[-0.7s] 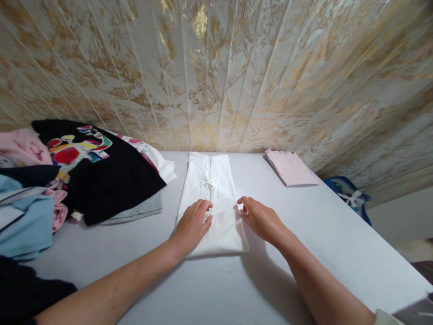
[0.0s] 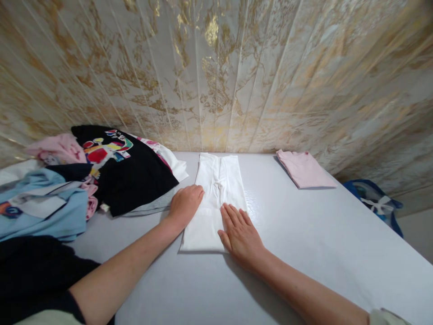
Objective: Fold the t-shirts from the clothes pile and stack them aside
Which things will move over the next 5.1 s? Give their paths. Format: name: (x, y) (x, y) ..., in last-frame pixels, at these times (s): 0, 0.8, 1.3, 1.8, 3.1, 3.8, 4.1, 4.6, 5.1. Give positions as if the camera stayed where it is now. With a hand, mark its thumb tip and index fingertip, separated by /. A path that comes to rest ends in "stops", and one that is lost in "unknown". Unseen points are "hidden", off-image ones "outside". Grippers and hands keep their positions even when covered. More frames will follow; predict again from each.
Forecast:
white t-shirt with cartoon girl print: (216, 200) (220, 201) (219, 201) (217, 196) (214, 197) (215, 199) (213, 199) (215, 193) (221, 189)
left hand: (200, 191)/(199, 196) (216, 252)/(217, 217) (214, 258)/(226, 232) (191, 242)/(214, 225) (199, 181)/(196, 180) (192, 182)/(195, 176) (192, 183)/(195, 176) (189, 176)/(189, 176) (207, 191)/(211, 179)
right hand: (220, 230)/(220, 209) (248, 208)/(249, 193) (247, 249)/(231, 227) (233, 231)/(221, 225) (231, 185)/(231, 184) (234, 184)/(231, 173) (233, 181)/(228, 176) (209, 183)/(207, 172) (216, 176)/(215, 167)

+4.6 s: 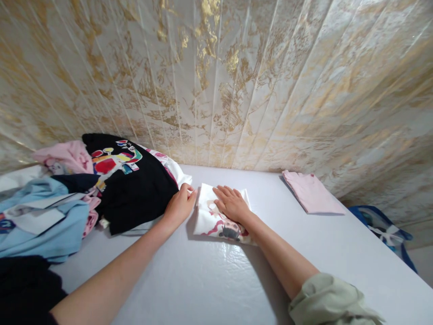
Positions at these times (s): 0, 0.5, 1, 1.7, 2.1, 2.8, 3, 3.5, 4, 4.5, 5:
white t-shirt with cartoon girl print: (222, 213) (230, 209) stops
left hand: (197, 193)/(197, 193) (217, 213)/(220, 198) (237, 237)/(242, 223) (237, 245)/(242, 228) (214, 206)/(209, 196) (209, 192)/(207, 201) (206, 193)/(206, 201) (206, 201)/(205, 204) (205, 200)/(205, 202) (204, 204)/(204, 204) (204, 199)/(204, 200)
right hand: (216, 201)/(214, 189) (223, 194)/(222, 184) (222, 195)/(222, 184) (222, 195)/(222, 184) (222, 195)/(221, 184) (256, 205)/(252, 207) (256, 209)/(251, 209) (255, 211)/(255, 211) (257, 211)/(257, 212) (257, 214)/(259, 217) (259, 214)/(259, 216)

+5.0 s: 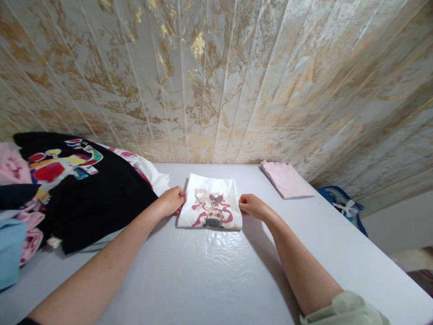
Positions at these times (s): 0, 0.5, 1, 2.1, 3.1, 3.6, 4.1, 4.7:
white t-shirt with cartoon girl print: (211, 203) (211, 203) (211, 202) (209, 211) (219, 196) (218, 199) (208, 216) (208, 225)
left hand: (183, 198)/(183, 199) (187, 193)/(184, 199) (203, 202)/(194, 187) (191, 188)/(188, 192) (189, 193)/(196, 194) (194, 203)/(192, 202) (182, 190)/(182, 185) (196, 197)/(196, 191)
right hand: (240, 207)/(241, 209) (237, 200)/(239, 203) (219, 204)/(223, 190) (233, 192)/(237, 199) (252, 191)/(244, 190) (245, 197)/(243, 193) (227, 231)/(221, 234) (227, 222)/(223, 226)

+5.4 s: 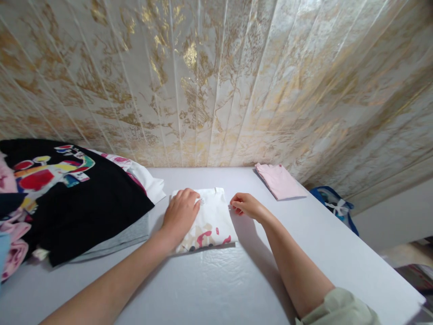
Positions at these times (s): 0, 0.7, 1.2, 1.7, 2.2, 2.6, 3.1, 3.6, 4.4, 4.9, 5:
white t-shirt with cartoon girl print: (204, 219) (203, 217) (203, 217) (199, 221) (200, 222) (198, 223) (213, 216) (217, 219) (219, 217) (290, 169) (288, 170)
left hand: (199, 202)/(200, 200) (208, 214)/(210, 220) (208, 215)/(210, 220) (178, 200)/(174, 199) (179, 200)/(177, 202) (184, 197)/(178, 199) (193, 196)/(191, 197) (206, 205)/(203, 204) (212, 203)/(210, 208) (207, 204)/(205, 211) (207, 204)/(205, 211)
right hand: (233, 206)/(231, 206) (223, 204)/(228, 205) (228, 202)/(227, 206) (225, 205)/(227, 206) (223, 208)/(225, 206) (221, 209)/(224, 208) (231, 197)/(232, 196) (232, 201)/(226, 193) (221, 213)/(217, 206) (292, 169)/(286, 165) (292, 169)/(286, 165)

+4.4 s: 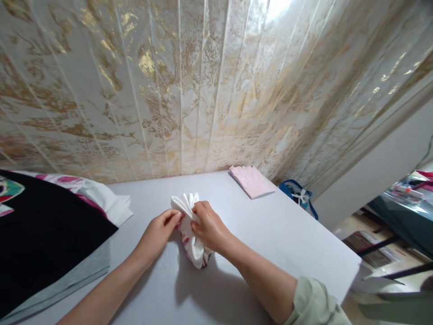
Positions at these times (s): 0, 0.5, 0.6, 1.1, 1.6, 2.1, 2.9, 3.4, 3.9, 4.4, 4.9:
white t-shirt with cartoon girl print: (192, 229) (258, 171) (257, 172) (251, 179) (250, 180) (252, 180) stops
left hand: (185, 215)/(184, 220) (180, 217)/(180, 225) (180, 217)/(180, 224) (181, 217)/(179, 225) (181, 217)/(179, 225) (181, 218)/(179, 225) (181, 217)/(179, 225) (181, 218)/(180, 226) (181, 218)/(180, 227) (177, 221)/(181, 227) (177, 221)/(178, 229)
right hand: (196, 224)/(191, 217) (260, 170)/(255, 167) (260, 169)/(256, 167) (255, 169)/(253, 172) (267, 178)/(263, 175) (270, 181)/(270, 183) (274, 180)/(275, 179) (248, 179)/(253, 175) (234, 175)/(237, 170) (242, 177)/(246, 174) (184, 218)/(180, 208)

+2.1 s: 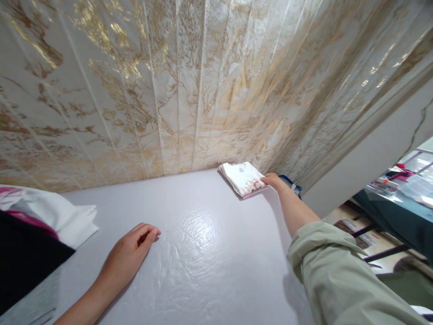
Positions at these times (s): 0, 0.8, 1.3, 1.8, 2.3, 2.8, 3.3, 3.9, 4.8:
left hand: (158, 231)/(157, 239) (159, 231)/(158, 239) (159, 232)/(159, 240) (158, 232)/(158, 242) (153, 236)/(159, 242) (154, 235)/(155, 245) (153, 241)/(158, 242) unknown
right hand: (262, 179)/(262, 181) (266, 177)/(267, 176) (239, 177)/(244, 172) (224, 173)/(227, 168) (233, 176)/(237, 172) (164, 229)/(159, 216) (166, 227)/(162, 217) (172, 225)/(165, 219) (192, 195)/(188, 198)

